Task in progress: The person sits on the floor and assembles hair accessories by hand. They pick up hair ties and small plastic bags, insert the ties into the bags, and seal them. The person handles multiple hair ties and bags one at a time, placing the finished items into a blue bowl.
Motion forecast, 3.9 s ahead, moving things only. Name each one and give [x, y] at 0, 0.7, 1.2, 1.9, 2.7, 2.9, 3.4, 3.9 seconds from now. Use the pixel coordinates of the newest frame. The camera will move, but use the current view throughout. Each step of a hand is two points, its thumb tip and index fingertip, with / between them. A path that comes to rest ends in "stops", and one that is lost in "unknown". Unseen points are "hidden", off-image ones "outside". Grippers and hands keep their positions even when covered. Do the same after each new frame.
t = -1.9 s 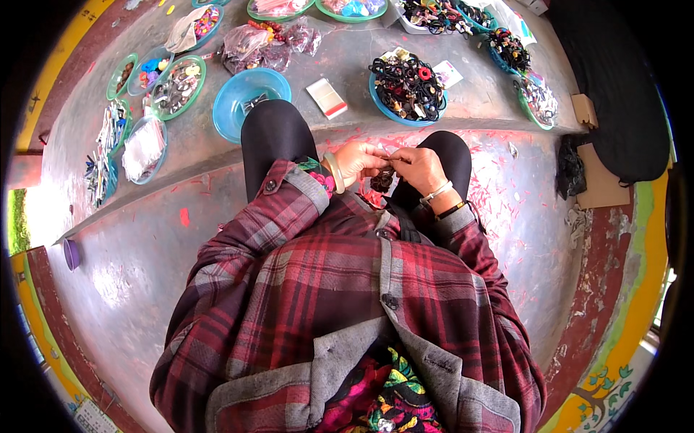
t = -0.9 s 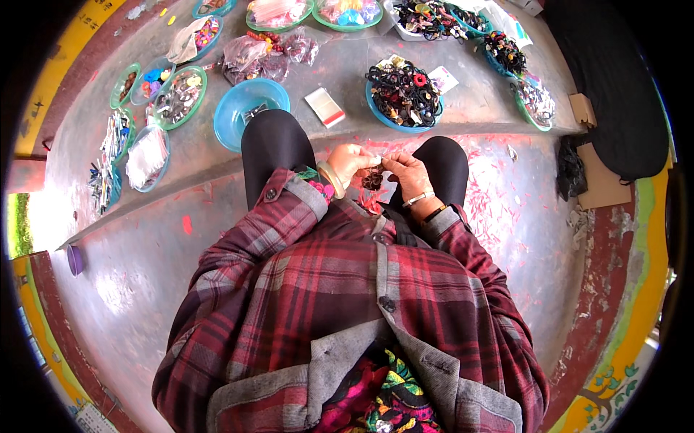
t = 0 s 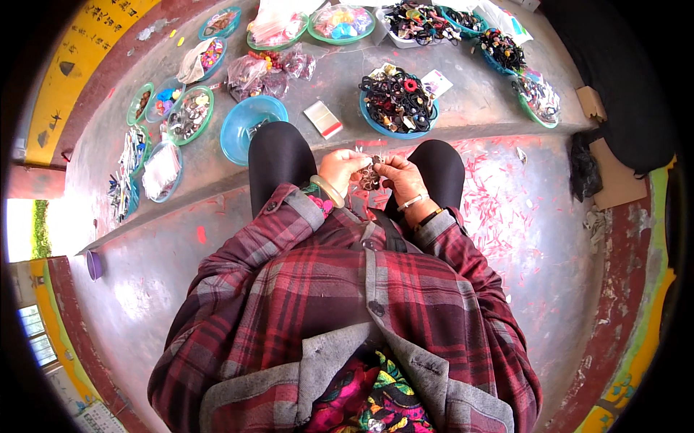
left hand: [365, 159]/[366, 158] [361, 148]/[366, 148] [361, 151]/[369, 152] [360, 151]/[367, 151] [364, 155]/[371, 152] [368, 161]/[375, 158] [368, 173]/[370, 176] [368, 176]/[371, 175]
right hand: [378, 166]/[379, 165] [380, 162]/[381, 162] [388, 155]/[386, 155] [389, 154]/[389, 155] [373, 157]/[372, 152] [374, 160]/[374, 155] [374, 171]/[377, 173] [376, 171]/[379, 172]

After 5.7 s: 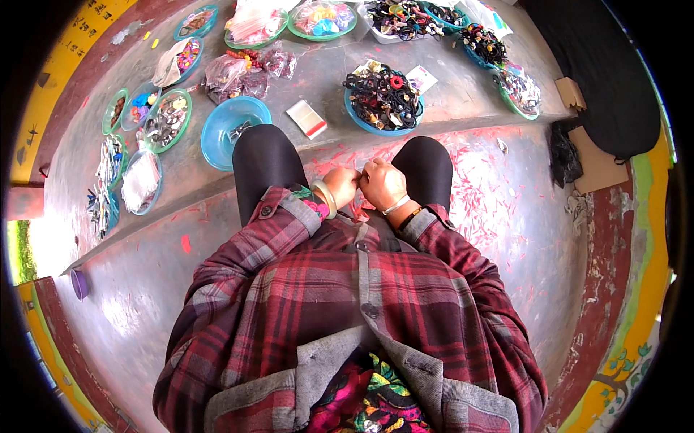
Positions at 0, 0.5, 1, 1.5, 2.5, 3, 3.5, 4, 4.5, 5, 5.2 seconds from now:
small clear bag with brown hair tie: [359, 179] [363, 171] [362, 167] [363, 168] [345, 168] [346, 172] [347, 175] [348, 176] [360, 180] stops
left hand: [357, 180]/[361, 181] [360, 167]/[362, 166] [360, 168]/[361, 163] [360, 172]/[364, 169] [344, 150]/[351, 151] [337, 147]/[345, 148] [340, 149]/[348, 151] [338, 151]/[345, 152] [346, 151]/[357, 151] stops
right hand: [365, 175]/[369, 174] [368, 163]/[366, 162] [367, 166]/[369, 162] [369, 167]/[372, 167] [387, 151]/[384, 151] [482, 156]/[481, 153] [483, 215]/[480, 214] [481, 208]/[481, 209] [480, 173]/[475, 178] [370, 159]/[365, 156] [373, 160]/[368, 158]

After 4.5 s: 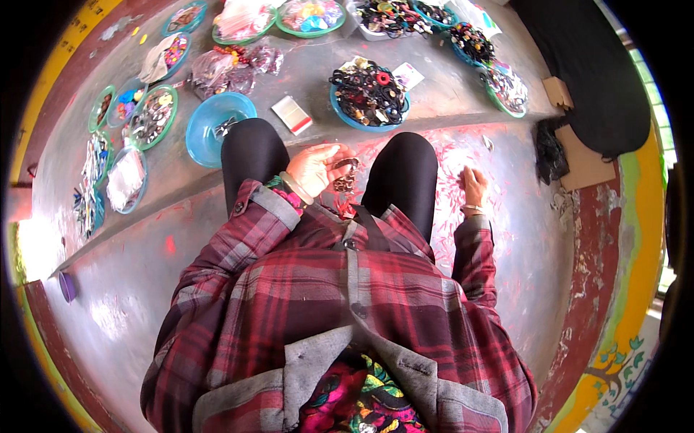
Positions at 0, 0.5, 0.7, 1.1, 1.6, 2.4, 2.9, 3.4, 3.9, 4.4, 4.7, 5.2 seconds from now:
small clear bag with brown hair tie: [345, 175] [341, 175] [344, 176] [347, 177] [345, 179] [346, 183] [346, 184] [343, 181] [346, 180] [333, 158] [335, 157] [340, 145]
left hand: [331, 146]/[343, 147] [324, 148]/[335, 146] [328, 149]/[339, 148] [335, 155]/[343, 153] [334, 155]/[341, 154] [331, 156]/[344, 155] [336, 157]/[342, 157] [341, 157]/[345, 156] [338, 155]/[345, 156] [313, 139]/[319, 140] [314, 138]/[322, 139] [316, 137]/[323, 137]
right hand: [465, 169]/[461, 174] [356, 155]/[350, 151] [358, 155]/[353, 154] [358, 155]/[355, 154] [358, 157]/[356, 157] [361, 161]/[357, 159] [360, 162]/[353, 158] [354, 158]/[349, 152] [358, 157]/[358, 158] [356, 155]/[346, 162] [349, 167]/[346, 170] [349, 159]/[343, 158]

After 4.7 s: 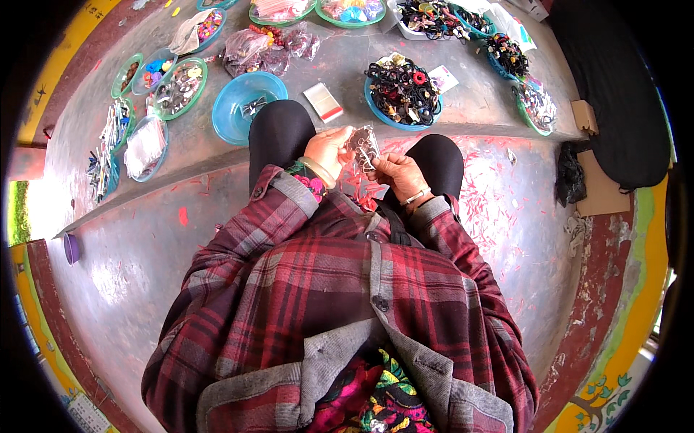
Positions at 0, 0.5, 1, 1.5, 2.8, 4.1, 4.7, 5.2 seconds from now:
small clear bag with brown hair tie: [364, 149] [371, 138] [372, 145] [373, 152] [370, 142] [236, 128] [243, 112] [243, 112]
left hand: [346, 127]/[353, 130] [348, 126]/[355, 127] [361, 137]/[368, 139] [365, 149]/[369, 148] [356, 132]/[361, 136] [224, 134]/[229, 130] [232, 126]/[239, 123] [318, 47]/[328, 48]
right hand: [377, 161]/[374, 164] [379, 153]/[372, 151] [382, 155]/[379, 155] [387, 153]/[386, 152] [391, 149]/[386, 155] [396, 144]/[394, 156] [389, 149]/[387, 158] [377, 157]/[376, 167]

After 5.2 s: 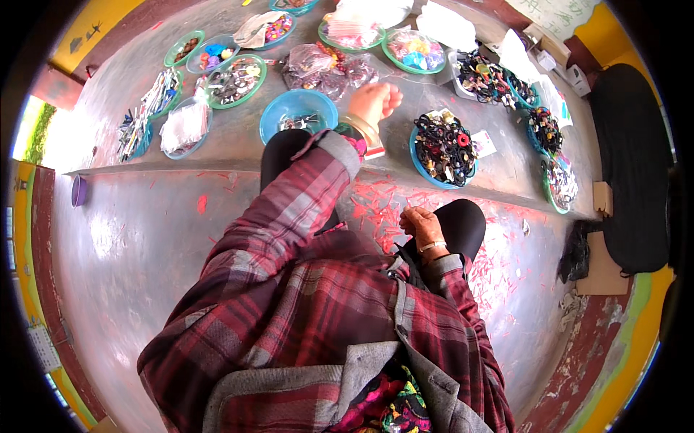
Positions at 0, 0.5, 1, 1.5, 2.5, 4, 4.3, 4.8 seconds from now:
stack of small plastic bags with red strip: [374, 150] [374, 150] [376, 137] [408, 138] [410, 207] stops
left hand: [385, 90]/[392, 93] [366, 144]/[353, 150] [366, 144]/[355, 141] [396, 146]/[399, 143] [401, 211]/[404, 204] stops
right hand: [409, 207]/[404, 216] [404, 214]/[399, 222] [401, 215]/[397, 224] [418, 201]/[411, 202] [421, 199]/[420, 205] [422, 203]/[427, 200] [421, 203]/[425, 200] [415, 207]/[419, 202]

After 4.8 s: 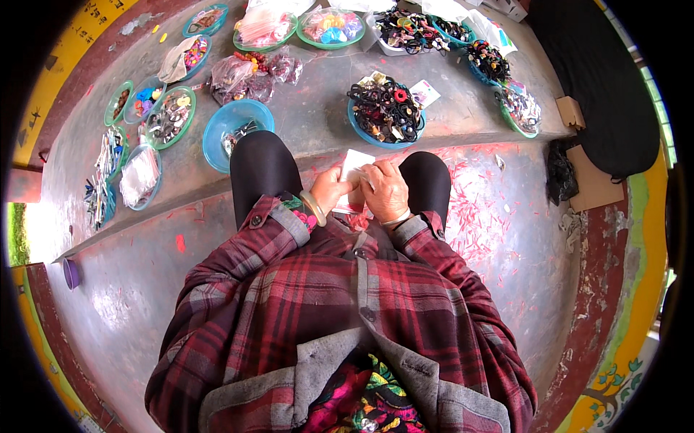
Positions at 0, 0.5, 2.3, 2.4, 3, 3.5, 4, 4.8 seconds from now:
stack of small plastic bags with red strip: [354, 178] [358, 179] [357, 190] [355, 189] [311, 124] stops
single empty clear plastic bag: hidden hidden [380, 180] [386, 175] [388, 166] [360, 155] [359, 171] [356, 170]
left hand: [356, 182]/[360, 177] [354, 189]/[356, 184] [353, 200]/[361, 184] [350, 198]/[356, 183] [334, 153]/[336, 154] [355, 160]/[361, 161] [354, 166]/[361, 169] [351, 164]/[353, 165]
right hand: [367, 176]/[369, 170] [365, 182]/[366, 180] [401, 159]/[399, 159] [404, 158]/[402, 159] [404, 156]/[399, 157] [385, 166]/[381, 167] [361, 179]/[366, 164] [372, 172]/[368, 173]

